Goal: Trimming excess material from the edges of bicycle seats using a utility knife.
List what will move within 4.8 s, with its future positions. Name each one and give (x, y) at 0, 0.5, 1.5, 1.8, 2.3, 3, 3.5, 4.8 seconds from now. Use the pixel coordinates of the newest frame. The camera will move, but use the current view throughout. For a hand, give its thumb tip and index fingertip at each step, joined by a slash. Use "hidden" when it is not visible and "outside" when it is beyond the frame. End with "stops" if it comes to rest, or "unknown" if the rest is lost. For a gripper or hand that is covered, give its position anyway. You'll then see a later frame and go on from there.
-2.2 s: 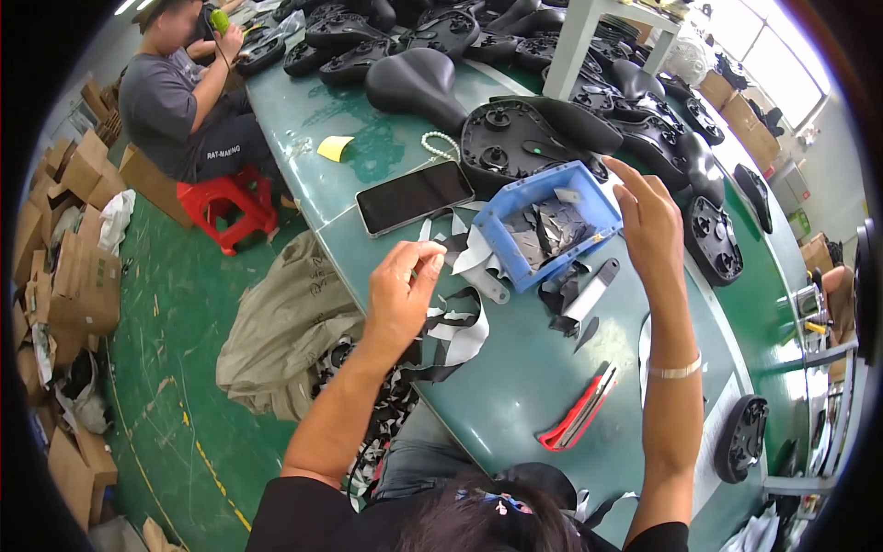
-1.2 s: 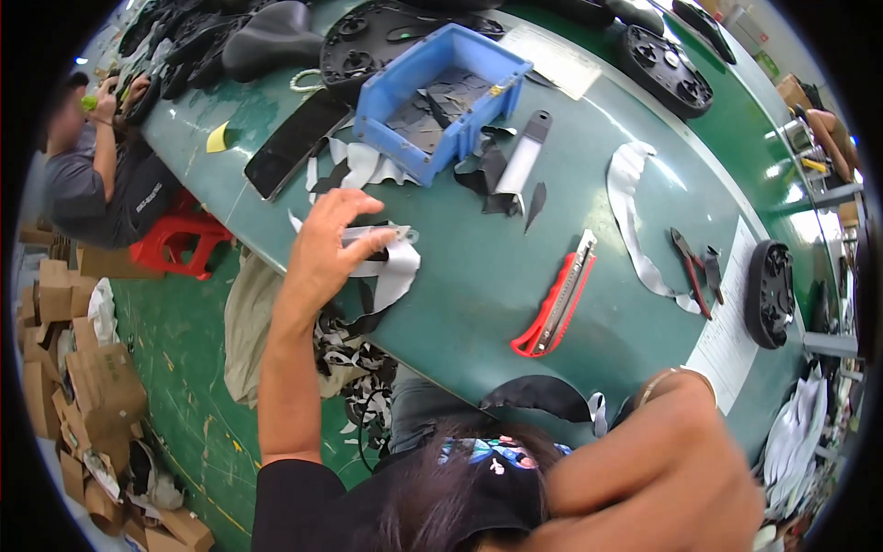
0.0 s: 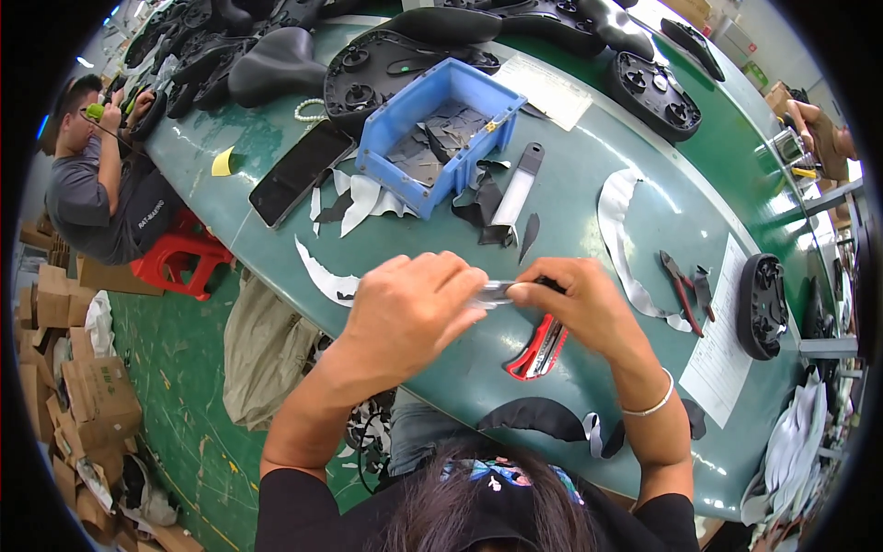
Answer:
red utility knife: (541, 345) (541, 345) (541, 345) (541, 345) (556, 306) (535, 258) (587, 305) (766, 351)
clear plastic blade case: (483, 294) (436, 260) (421, 240) stops
long steel snap-off blade: (502, 288) (550, 262) (570, 287) (589, 304) (656, 291) (579, 354) (599, 330) hidden
red-handled pliers: (680, 288) (680, 288) (680, 288) (680, 288) (680, 288) (680, 288) (680, 288) (639, 190)
curved white fabric strip: (611, 237) (611, 237) (611, 237) (611, 237) (611, 237) (611, 237) (611, 237) (596, 163)
left hand: (471, 314)/(472, 281) (444, 281)/(440, 243) (592, 310)/(592, 313) (606, 326)/(605, 331) (564, 325)/(531, 299) (546, 210)/(560, 239) (602, 262)/(614, 293) (613, 193)/(615, 181)
right hand: (519, 293)/(527, 294) (605, 260)/(603, 274) (573, 355)/(566, 338) (597, 363)/(578, 362) (665, 341)/(638, 349) (601, 397)/(583, 409) (631, 361)/(613, 326) (767, 336)/(760, 340)

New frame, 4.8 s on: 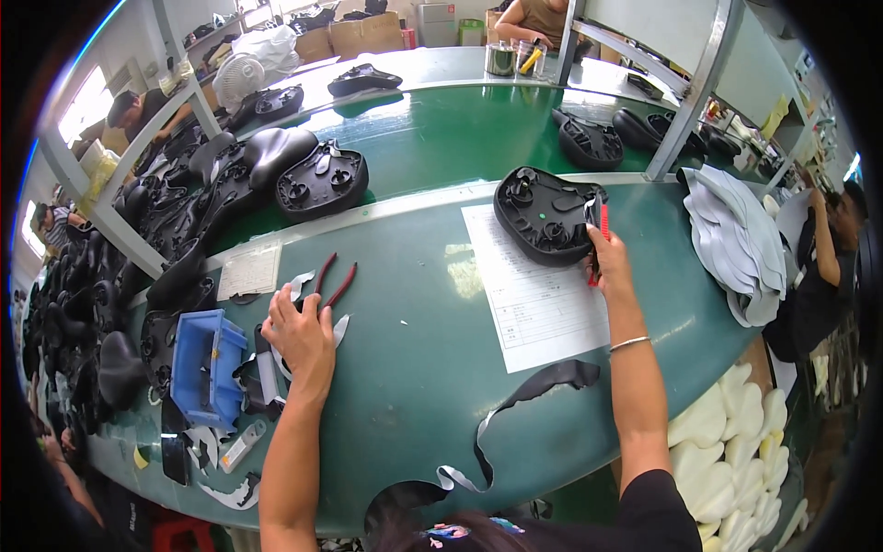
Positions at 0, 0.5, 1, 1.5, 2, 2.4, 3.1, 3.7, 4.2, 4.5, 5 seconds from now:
red utility knife: (599, 235) (454, 345) (456, 386) (470, 468) (416, 363) (476, 405) (486, 450) (455, 369) (503, 407) (499, 404) (540, 485)
red-handled pliers: (328, 288) (311, 310) stops
curved white fabric strip: (287, 306) (279, 330) stops
black bicycle seat: (546, 215) (397, 417) (350, 429) (351, 457) (392, 456) (388, 464) (378, 462) (398, 442) (386, 461) (398, 461) (380, 491)
long black trim strip: hidden hidden (425, 412) (425, 412) (421, 384) (413, 413) (398, 418) (363, 424) (319, 405) (436, 397) (346, 429)
left hand: (325, 305)/(319, 295) (359, 353)/(372, 352) (322, 358)/(329, 358) (289, 405)/(295, 402) (326, 444)/(291, 423) (411, 429)/(386, 449) (387, 418)/(374, 395) (293, 429)/(351, 446) (238, 370)/(254, 369) (406, 349)/(421, 366) (94, 376)/(141, 375)
right hand: (587, 224)/(588, 233) (444, 387)/(443, 338) (481, 390)/(432, 381) (481, 485)/(462, 444) (420, 396)/(420, 349) (501, 432)/(466, 386) (497, 462)/(482, 428) (489, 369)/(452, 357) (541, 423)/(512, 397) (524, 413)/(490, 386) (538, 519)/(549, 480)

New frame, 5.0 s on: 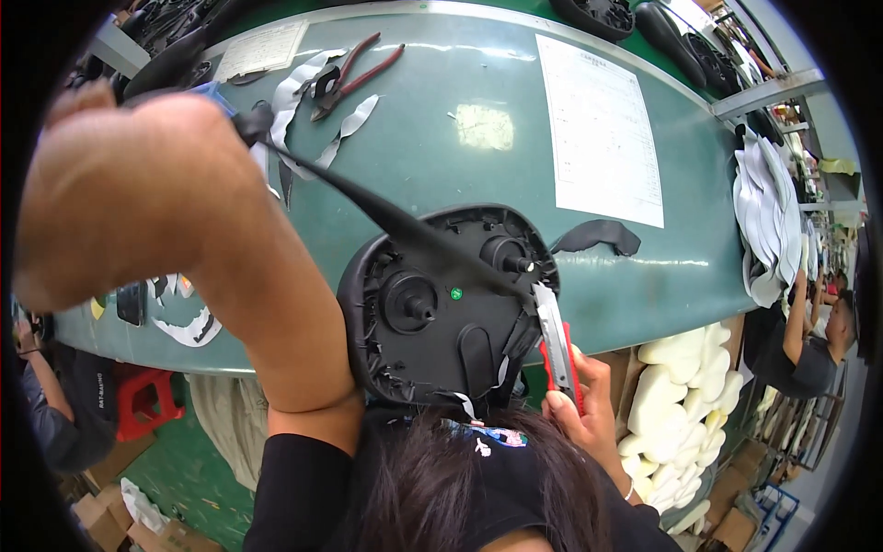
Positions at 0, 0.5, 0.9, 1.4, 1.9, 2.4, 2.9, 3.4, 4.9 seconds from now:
red utility knife: (557, 355) (562, 323) (528, 349) (495, 288) (533, 256) (509, 345) (551, 336) (575, 47) (496, 261)
black bicycle seat: (453, 309) (423, 312) (394, 288) (397, 292) (379, 283) (378, 299) (367, 300) (273, 40) (231, 2)
black bicycle seat: (595, 15) (595, 15) (595, 15) (595, 15) (595, 15) (595, 15) (595, 15) (595, 15) (361, 243)
long black trim strip: (379, 210) (390, 245) (315, 198) (232, 264) hidden hidden hidden hidden hidden
right hand: (547, 395)/(567, 350) (555, 344)/(577, 287) (533, 387)/(531, 332) (515, 317)/(499, 268) (511, 290)/(532, 246) (531, 351)/(494, 339) (582, 340)/(550, 321) (554, 66)/(555, 55) (508, 301)/(499, 248)

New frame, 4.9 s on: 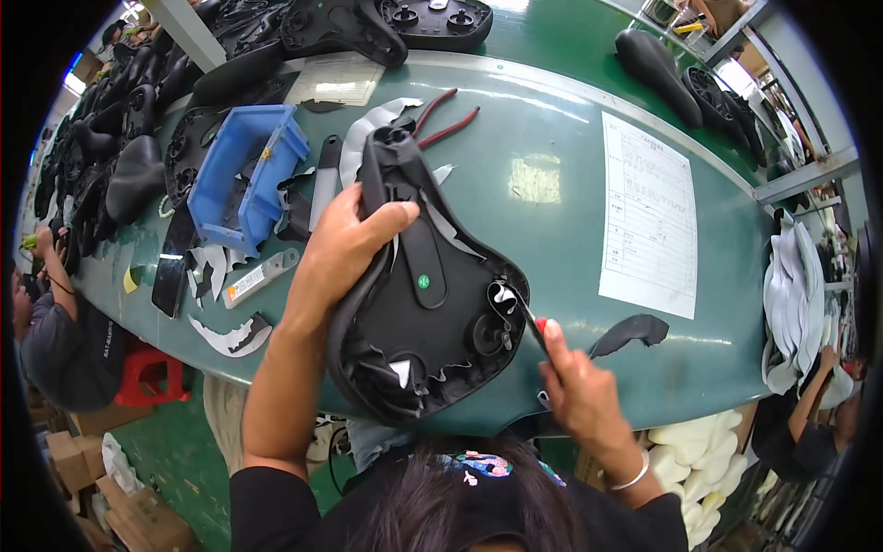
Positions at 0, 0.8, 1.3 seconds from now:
red utility knife: (542, 335) (519, 293) (543, 335)
black bicycle seat: (425, 297) (409, 354) (423, 347)
long black trim strip: (502, 295) (479, 300) (427, 252)
left hand: (413, 212)/(401, 209) (474, 322)/(472, 283) (425, 224)/(445, 248)
right hand: (544, 372)/(548, 326) (495, 344)/(509, 272) (558, 375)/(550, 327)

